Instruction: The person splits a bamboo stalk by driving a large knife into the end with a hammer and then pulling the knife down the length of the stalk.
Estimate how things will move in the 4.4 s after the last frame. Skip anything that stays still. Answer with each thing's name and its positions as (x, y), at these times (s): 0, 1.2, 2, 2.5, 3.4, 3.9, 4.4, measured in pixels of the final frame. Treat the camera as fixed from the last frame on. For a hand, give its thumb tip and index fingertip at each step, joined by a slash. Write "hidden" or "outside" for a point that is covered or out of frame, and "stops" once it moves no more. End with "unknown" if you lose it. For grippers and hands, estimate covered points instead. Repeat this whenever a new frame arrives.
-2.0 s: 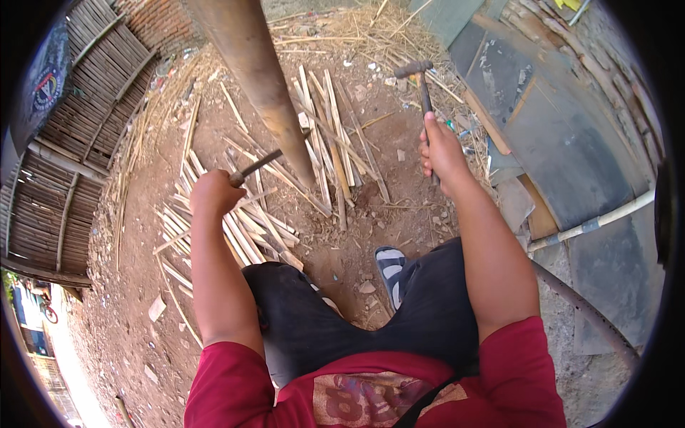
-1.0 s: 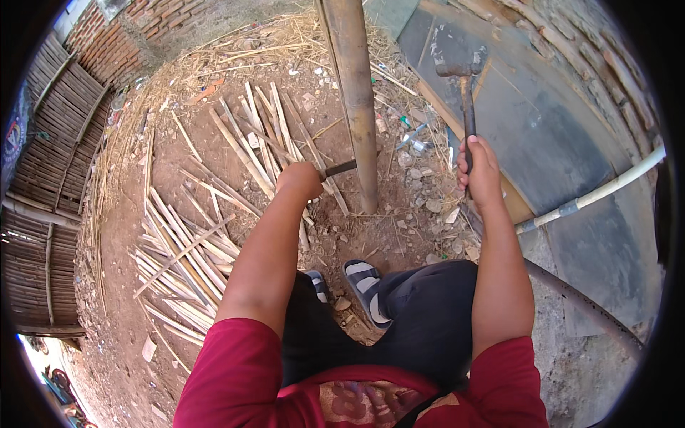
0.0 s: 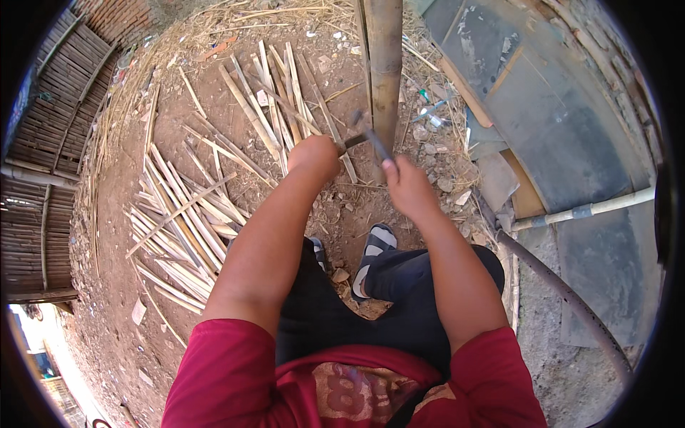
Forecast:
hammer with dark handle: (375, 141) (364, 156) (380, 152) (373, 137) (396, 136) (371, 160) (367, 146)
large knife: (352, 142) (364, 142) (349, 149) (354, 149) (357, 150) (340, 156) (354, 152)
thick bamboo stalk: (384, 75) (389, 86) (391, 94) (391, 91) (392, 84) (367, 95) (397, 93)
left hand: (330, 164)/(323, 160) (328, 167)/(322, 162) (330, 166)/(322, 162) (327, 168)/(323, 165) (333, 175)/(328, 172) (330, 176)/(319, 174) (341, 170)/(329, 170)
right hand: (386, 159)/(392, 168) (380, 168)/(388, 181) (394, 170)/(401, 181) (386, 165)/(394, 177) (402, 165)/(405, 177) (386, 175)/(396, 186) (380, 172)/(388, 181)

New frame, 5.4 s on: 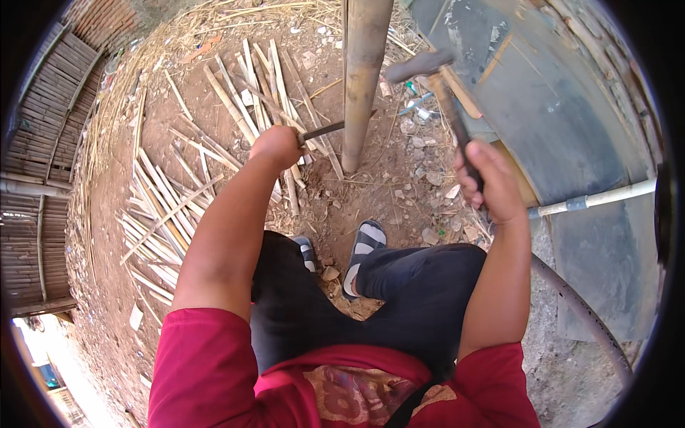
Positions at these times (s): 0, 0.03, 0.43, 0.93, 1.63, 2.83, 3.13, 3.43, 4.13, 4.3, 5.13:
hammer with dark handle: (453, 116) (474, 105) (417, 96) (389, 130) (386, 139) (384, 135) (385, 140) (415, 96) (393, 119) (412, 108) (388, 131)
thick bamboo stalk: (362, 77) (362, 74) (356, 82) (352, 86) (353, 90) (354, 92) (354, 99) (352, 100) (350, 96) (348, 101) (351, 104)
left hand: (305, 155)/(294, 151) (303, 154)/(292, 150) (302, 151)/(287, 149) (291, 152)/(286, 149) stops
right hand: (467, 137)/(457, 161) (478, 131)/(467, 153) (420, 117)/(419, 136) (393, 145)/(399, 155) (388, 156)/(395, 167) (387, 151)/(395, 161) (389, 156)/(395, 167) (403, 128)/(404, 139) (391, 141)/(397, 151) (391, 142)/(398, 154) (386, 152)/(395, 163)

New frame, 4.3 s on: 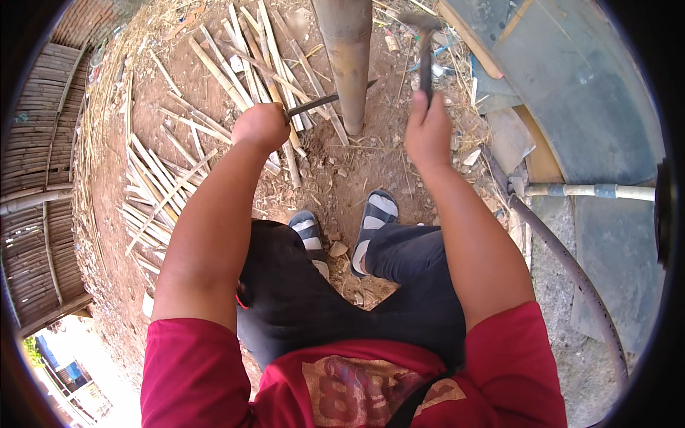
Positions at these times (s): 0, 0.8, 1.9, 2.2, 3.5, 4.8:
hammer with dark handle: (426, 64) (398, 92) (428, 57) (404, 69) (415, 53) (415, 48)
right hand: (403, 105)/(411, 118) (396, 116)/(407, 128) (423, 86)/(422, 102) (408, 92)/(413, 106) (412, 81)/(414, 100) (414, 72)/(411, 90)

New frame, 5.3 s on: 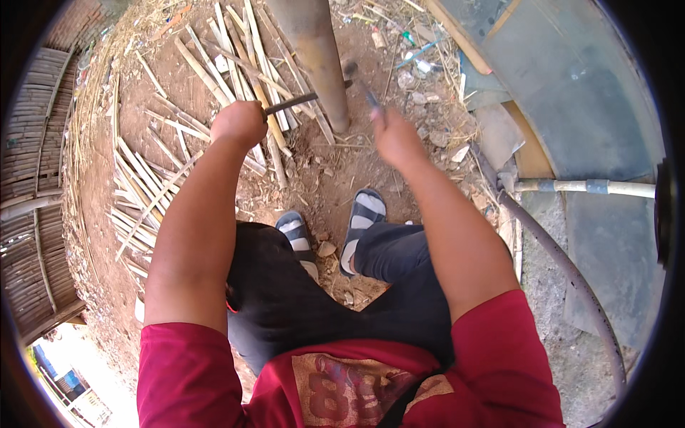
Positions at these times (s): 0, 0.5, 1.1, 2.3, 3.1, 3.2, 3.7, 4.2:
hammer with dark handle: (366, 91) (369, 88) (398, 44) (400, 41) (393, 44) (392, 70) (373, 112) (367, 93)
right hand: (373, 108)/(383, 120) (375, 105)/(385, 122) (394, 71)/(392, 88) (393, 73)/(392, 90) (388, 78)/(387, 94) (385, 95)/(388, 110) (375, 127)/(383, 139) (379, 107)/(383, 127)

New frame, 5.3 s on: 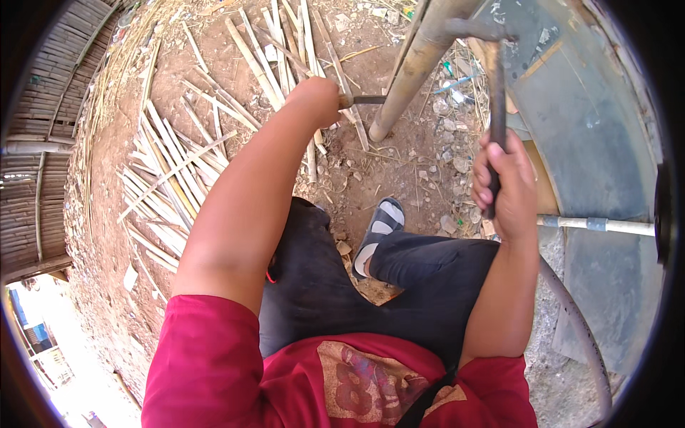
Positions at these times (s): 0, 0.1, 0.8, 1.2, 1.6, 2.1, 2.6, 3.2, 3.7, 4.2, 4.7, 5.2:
hammer with dark handle: (497, 94) (488, 92) (397, 112) (390, 119) (385, 122) (388, 104) (411, 85) (376, 124) (409, 95) (423, 98) (386, 126) (402, 111)
large knife: (366, 100) (367, 100) (365, 104) (361, 105) (358, 108) (359, 106) (361, 106) (358, 112) (366, 104) (367, 104) (358, 108) (367, 107)
thick bamboo stalk: (418, 62) (418, 62) (428, 52) (423, 54) (419, 56) (411, 58) (422, 61) (438, 60) (426, 60) (435, 61) (424, 60) (432, 59)
left hand: (335, 121)/(323, 107) (340, 120)/(326, 107) (338, 117)/(329, 112) (333, 120)/(325, 116) (335, 118)/(324, 119) (331, 121)/(321, 119) (328, 121)/(328, 118) stops
right hand: (495, 139)/(483, 135) (478, 134)/(466, 131) (410, 137)/(412, 148) (400, 144)/(398, 157) (394, 147)/(396, 159) (396, 139)/(398, 151) (407, 128)/(406, 144) (384, 149)/(389, 159) (408, 134)/(407, 148) (407, 141)/(408, 151) (389, 152)/(394, 164) (403, 142)/(404, 156)

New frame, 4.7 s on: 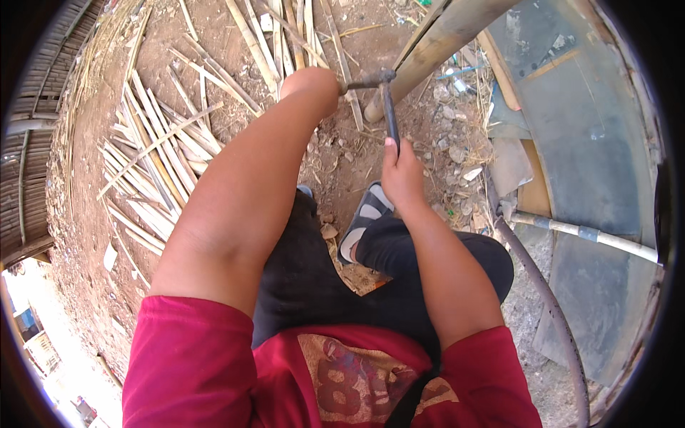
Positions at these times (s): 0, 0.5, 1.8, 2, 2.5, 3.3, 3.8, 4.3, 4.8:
hammer with dark handle: (390, 108) (409, 95) (426, 99) (388, 118) (414, 91) (404, 102) (441, 69) (429, 89) (393, 110)
large knife: (360, 86) (370, 86) (368, 87) (358, 89) (368, 86) (372, 81) (373, 82) (373, 84) (364, 89)
thick bamboo stalk: (438, 45) (446, 45) (453, 43) (438, 46) (454, 43) (463, 41) stops
left hand: (330, 97)/(327, 95) (335, 99)/(327, 97) (342, 107)/(330, 102) (338, 106)/(327, 101) (337, 100)/(328, 97) (341, 93)/(338, 89) (342, 94)/(337, 91) (339, 98)/(334, 95) (338, 103)/(331, 98)
right hand: (390, 136)/(394, 149) (407, 128)/(405, 142) (397, 142)/(398, 153) (390, 146)/(395, 157) (409, 126)/(409, 140) (404, 133)/(407, 147) (428, 113)/(422, 127) (409, 123)/(412, 133) (394, 134)/(401, 145)

